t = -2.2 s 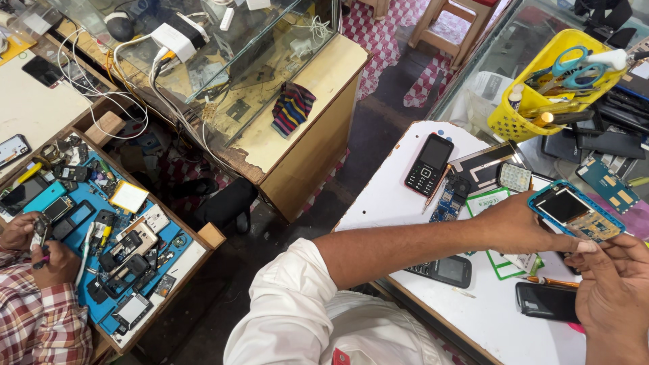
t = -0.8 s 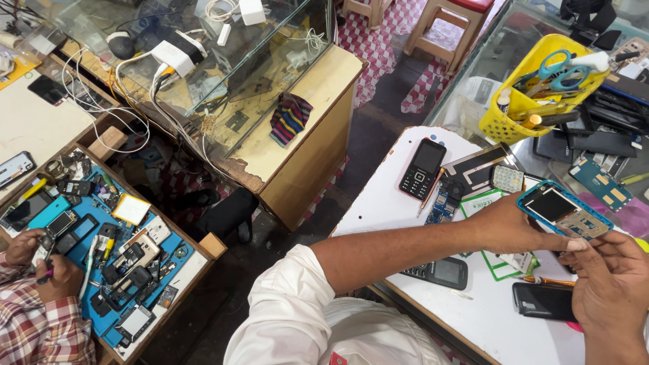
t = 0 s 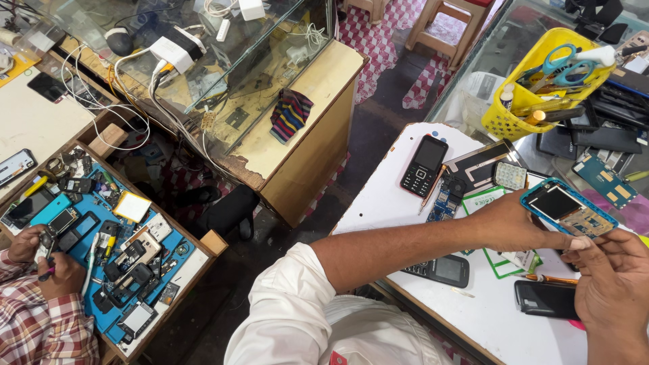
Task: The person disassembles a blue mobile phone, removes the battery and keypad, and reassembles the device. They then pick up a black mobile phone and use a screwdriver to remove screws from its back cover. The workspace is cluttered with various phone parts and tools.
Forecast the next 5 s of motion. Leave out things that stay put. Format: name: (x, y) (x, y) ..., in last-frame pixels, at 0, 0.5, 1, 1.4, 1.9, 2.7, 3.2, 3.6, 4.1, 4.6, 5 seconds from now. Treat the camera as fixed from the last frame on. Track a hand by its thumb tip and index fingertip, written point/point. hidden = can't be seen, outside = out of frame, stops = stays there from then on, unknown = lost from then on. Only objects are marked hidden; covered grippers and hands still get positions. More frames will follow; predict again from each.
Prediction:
left hand: (582, 251)/(576, 228) (581, 250)/(578, 226) (581, 251)/(580, 228) (577, 251)/(572, 228) (557, 245)/(561, 230) (559, 230)/(560, 196) (567, 245)/(556, 206) (567, 244)/(562, 206) (565, 245)/(559, 207) (566, 247)/(567, 203) (558, 249)/(562, 203)
right hand: (579, 243)/(592, 242) (580, 244)/(590, 243) (580, 244)/(589, 244) (579, 247)/(586, 247) (586, 251)/(588, 241) (562, 245)/(582, 216) (552, 249)/(577, 209) (553, 248)/(576, 216) (551, 249)/(577, 216) (549, 252)/(577, 211) (547, 250)/(576, 210)

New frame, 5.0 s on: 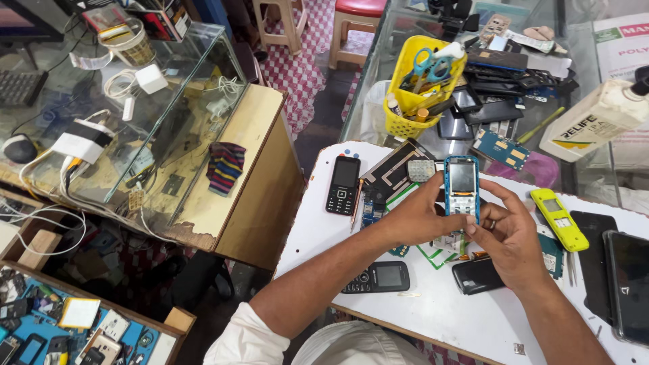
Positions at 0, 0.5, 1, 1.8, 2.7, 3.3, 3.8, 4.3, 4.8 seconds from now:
blue mobile phone with exposed circuit board: (462, 193) (464, 192) (463, 186) (463, 195) (475, 193) (476, 191) (471, 193) (469, 196) (475, 194)
left hand: (471, 224)/(464, 182) (463, 219)/(467, 181) (473, 215)/(441, 147) (471, 201)/(454, 154) (457, 204)/(466, 190) (465, 202)/(468, 180) (465, 227)/(464, 173) (464, 232)/(472, 176) (463, 231)/(471, 185)
right hand: (466, 227)/(476, 185) (464, 229)/(480, 189) (466, 220)/(485, 187) (451, 235)/(470, 200) (490, 211)/(482, 199) (491, 211)/(483, 198) (468, 221)/(472, 210) (460, 225)/(465, 214) (461, 226)/(467, 217)

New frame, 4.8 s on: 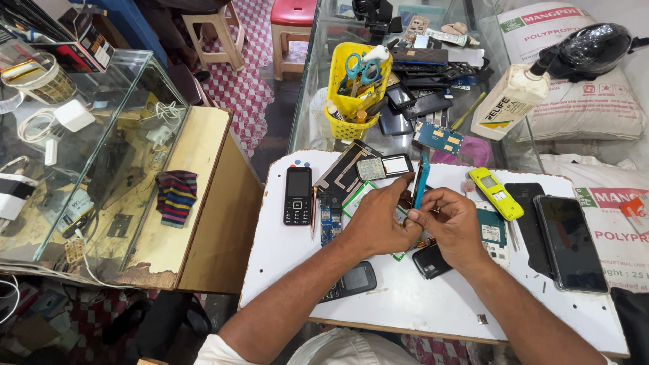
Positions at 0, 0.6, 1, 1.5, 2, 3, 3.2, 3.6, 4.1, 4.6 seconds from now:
left hand: (412, 220)/(413, 175) (412, 224)/(418, 181) (415, 216)/(421, 177) (400, 215)/(420, 166) (408, 189)/(412, 172) (411, 192)/(419, 176) (410, 191)/(419, 177) (411, 189)/(420, 181) (417, 199)/(416, 181) (412, 202)/(411, 190)
right hand: (413, 215)/(416, 205) (414, 216)/(421, 210) (421, 213)/(423, 200) (405, 229)/(421, 203) (430, 203)/(423, 191) (424, 196)/(425, 179) (421, 197)/(423, 178) (430, 196)/(427, 182) (431, 195)/(423, 184) (434, 196)/(422, 183)

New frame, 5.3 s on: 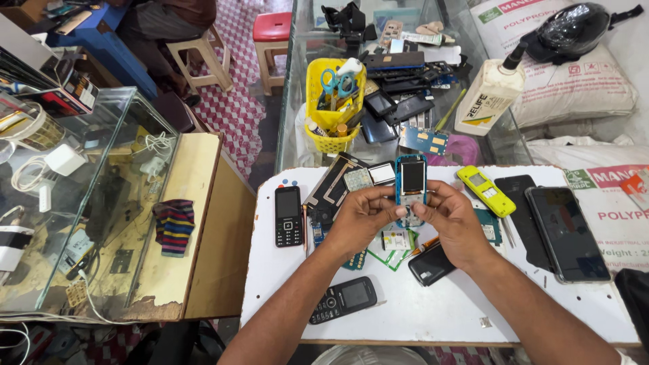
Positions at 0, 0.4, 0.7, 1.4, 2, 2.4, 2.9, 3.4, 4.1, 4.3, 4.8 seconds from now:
blue mobile phone with exposed circuit board: (411, 191) (413, 192) (411, 192) (410, 191) (396, 190) (398, 189) (399, 189) (403, 195) (400, 195) (394, 192) (341, 157)
left hand: (404, 213)/(406, 194) (404, 209)/(411, 195) (405, 211)/(409, 202) (401, 206)/(407, 200) (404, 213)/(396, 200) (405, 214)/(395, 206) (406, 214)/(395, 206) (409, 218)/(394, 214) (408, 217)/(397, 210) (404, 212)/(394, 201) (341, 172)/(338, 168)
right hand: (416, 206)/(413, 188) (421, 206)/(413, 192) (423, 207)/(417, 189) (430, 208)/(420, 194) (406, 215)/(412, 198) (406, 217)/(411, 199) (404, 218)/(408, 197) (408, 218)/(410, 189) (407, 215)/(414, 176) (405, 215)/(416, 178) (450, 186)/(453, 169)

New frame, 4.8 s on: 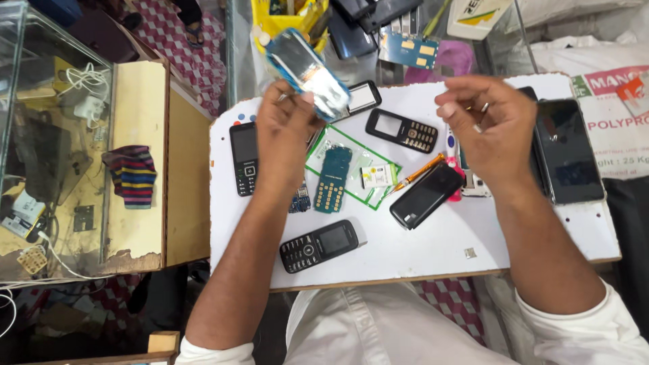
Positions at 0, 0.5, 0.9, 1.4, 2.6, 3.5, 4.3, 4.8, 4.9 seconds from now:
blue mobile phone with exposed circuit board: (308, 74) (293, 86) (316, 82) (326, 91) (341, 98) (356, 92) (402, 147) (414, 158) (413, 158)
left hand: (309, 94)/(305, 89) (277, 96)/(288, 85) (295, 96)/(314, 80) (314, 98)/(323, 88) (329, 97)/(340, 96) (341, 105)/(349, 84) (399, 175)/(414, 125) (408, 176)/(433, 132) (402, 180)/(427, 132)
right hand: (443, 105)/(449, 82) (424, 177)/(409, 153) (381, 244)/(376, 228) (362, 254)/(357, 245) (379, 232)/(379, 227) (417, 151)/(412, 143) (458, 125)/(466, 118) (438, 144)/(440, 138) (437, 145)/(442, 137)

